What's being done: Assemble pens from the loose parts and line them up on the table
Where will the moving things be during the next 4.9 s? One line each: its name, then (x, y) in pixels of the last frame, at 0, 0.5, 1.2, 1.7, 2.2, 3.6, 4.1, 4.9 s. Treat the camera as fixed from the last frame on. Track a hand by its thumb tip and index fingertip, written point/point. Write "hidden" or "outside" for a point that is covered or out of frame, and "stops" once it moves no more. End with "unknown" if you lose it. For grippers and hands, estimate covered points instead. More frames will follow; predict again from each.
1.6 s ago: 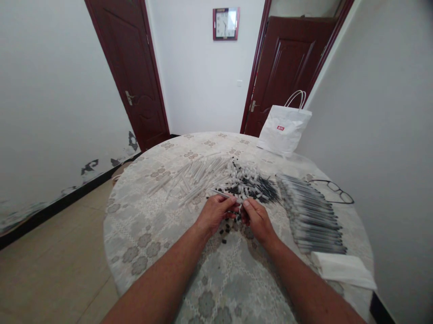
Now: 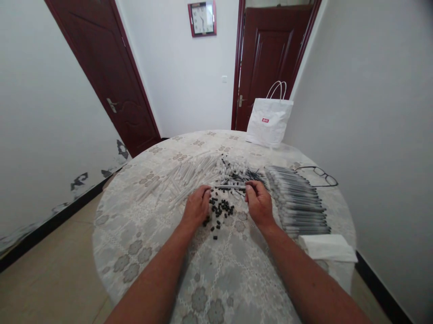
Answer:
translucent pen with black refill: (229, 187) (222, 189) (223, 190) (212, 195) (215, 196) (288, 174) hidden hidden
left hand: (211, 192)/(213, 191) (205, 186)/(203, 186) (207, 187)/(209, 184) (199, 184)/(200, 180) (201, 184)/(202, 180) (208, 187)/(208, 187) (193, 183)/(195, 182) (186, 192)/(175, 189)
right hand: (248, 187)/(245, 185) (241, 190)/(238, 189) (239, 191)/(238, 189) (224, 207)/(218, 200) (223, 202)/(222, 203) (299, 180)/(295, 179) (290, 180)/(288, 178) (233, 206)/(230, 205)

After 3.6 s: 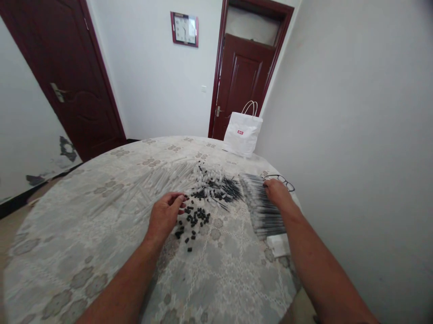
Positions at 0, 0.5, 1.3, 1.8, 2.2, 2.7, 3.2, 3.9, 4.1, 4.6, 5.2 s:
translucent pen barrel: hidden hidden hidden hidden hidden hidden hidden (145, 213) (147, 211) (151, 210) (158, 214)
left hand: (185, 196)/(185, 196) (168, 193)/(170, 191) (158, 203)/(144, 200) (163, 211)/(156, 206) (175, 217)/(175, 214) (175, 212)/(177, 210) (160, 217)/(163, 212) (149, 210)/(151, 208) (151, 209)/(152, 206) (155, 209)/(156, 204) (163, 214)/(168, 205)
right hand: (267, 188)/(264, 187) (260, 188)/(259, 186) (210, 215)/(207, 214) (207, 217)/(204, 217) (208, 217)/(205, 217) (206, 219)/(204, 219) (204, 221)/(202, 220) (205, 220)/(202, 219) (210, 216)/(207, 214) (228, 206)/(224, 204) (224, 209)/(227, 209)

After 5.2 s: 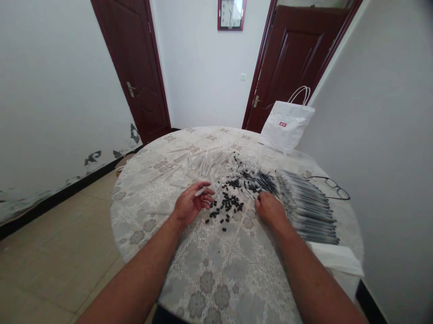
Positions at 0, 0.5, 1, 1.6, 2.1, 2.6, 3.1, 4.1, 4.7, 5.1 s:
translucent pen barrel: (202, 191) (220, 185) (223, 189) (225, 191) (226, 192) (224, 191) (235, 199) (223, 189) (228, 189) (228, 189)
thin black ink refill: hidden hidden (255, 190) (248, 195) (246, 197) (241, 198) hidden hidden hidden hidden
left hand: (206, 191)/(209, 185) (222, 181)/(225, 180) (222, 185)/(223, 185) (225, 185)/(223, 188) (225, 187)/(225, 190) (222, 185)/(222, 188) (237, 197)/(238, 198) (223, 185)/(221, 187) (229, 189)/(225, 188) (230, 189)/(226, 189)
right hand: (258, 200)/(260, 201) (258, 201)/(260, 204) (255, 193)/(252, 189) (246, 197)/(245, 196) (242, 200)/(241, 199) (254, 196)/(250, 190) unknown

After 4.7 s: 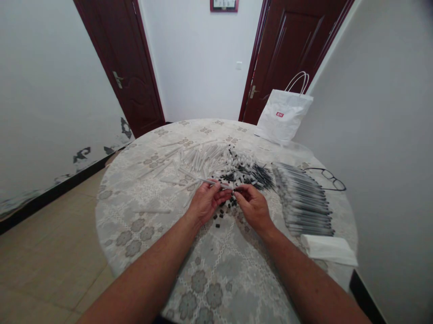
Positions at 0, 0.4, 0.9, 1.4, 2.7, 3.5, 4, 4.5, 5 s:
translucent pen barrel: (221, 184) (221, 185) (220, 186) (219, 186) (222, 187) (221, 187) (221, 187) (225, 189) (237, 179)
left hand: (222, 184)/(217, 184) (223, 185)/(219, 184) (224, 186)/(221, 185) (224, 187)/(220, 186) (225, 189)/(222, 188) (226, 188)/(222, 188) (226, 188)/(223, 188) (223, 187)/(222, 188) (197, 172)/(196, 174)
right hand: (236, 193)/(235, 190) (235, 194)/(235, 191) (237, 192)/(235, 196) (238, 194)/(236, 194) (238, 194)/(236, 200) (239, 193)/(238, 203) (238, 195)/(237, 201) (241, 189)/(237, 203) (251, 185)/(247, 185)

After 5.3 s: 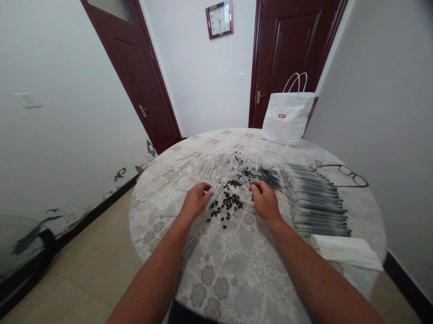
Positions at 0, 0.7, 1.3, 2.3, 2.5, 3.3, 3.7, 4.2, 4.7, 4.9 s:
translucent pen barrel: (239, 184) (236, 186) (236, 187) (228, 186) (228, 187) (226, 187) (225, 189) (221, 191) (225, 190) (227, 193)
left hand: (213, 193)/(213, 190) (201, 194)/(205, 191) (223, 199)/(223, 196) (212, 188)/(212, 180) (213, 188)/(215, 184) (209, 184)/(210, 182) (212, 186)/(214, 183) (211, 185)/(213, 183) (214, 184)/(216, 183) (221, 189)/(224, 188)
right hand: (253, 186)/(250, 186) (251, 188)/(248, 189) (250, 188)/(248, 190) (244, 192)/(243, 190) (244, 193)/(242, 191) (242, 193)/(241, 190) (239, 196)/(237, 192) (234, 202)/(229, 197) (236, 196)/(233, 198) (233, 199)/(231, 197)

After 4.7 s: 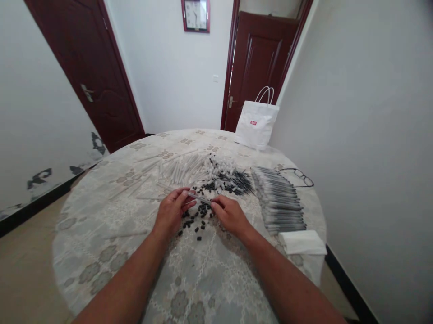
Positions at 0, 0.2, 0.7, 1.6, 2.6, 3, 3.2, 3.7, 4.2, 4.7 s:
translucent pen barrel: (201, 199) (204, 202) (267, 191) hidden hidden hidden hidden hidden hidden hidden
translucent pen barrel: (129, 235) (129, 235) (129, 235) (129, 235) (128, 241) (135, 234) (154, 221) (181, 195) (181, 198) (185, 198)
left hand: (189, 193)/(191, 190) (198, 199)/(200, 196) (197, 199)/(198, 199) (180, 191)/(183, 191) (117, 246)/(127, 239) (145, 234)/(150, 226) (162, 210)/(167, 206) (183, 184)/(185, 184) (178, 188)/(182, 192) (186, 193)/(186, 192)
right hand: (213, 204)/(210, 207) (211, 208)/(208, 206) (269, 195)/(266, 195) (263, 196)/(260, 194) (196, 224)/(195, 224) (200, 230)/(199, 227) (197, 243)/(196, 239) (206, 209)/(206, 211) (229, 195)/(227, 194) (241, 192)/(241, 192)

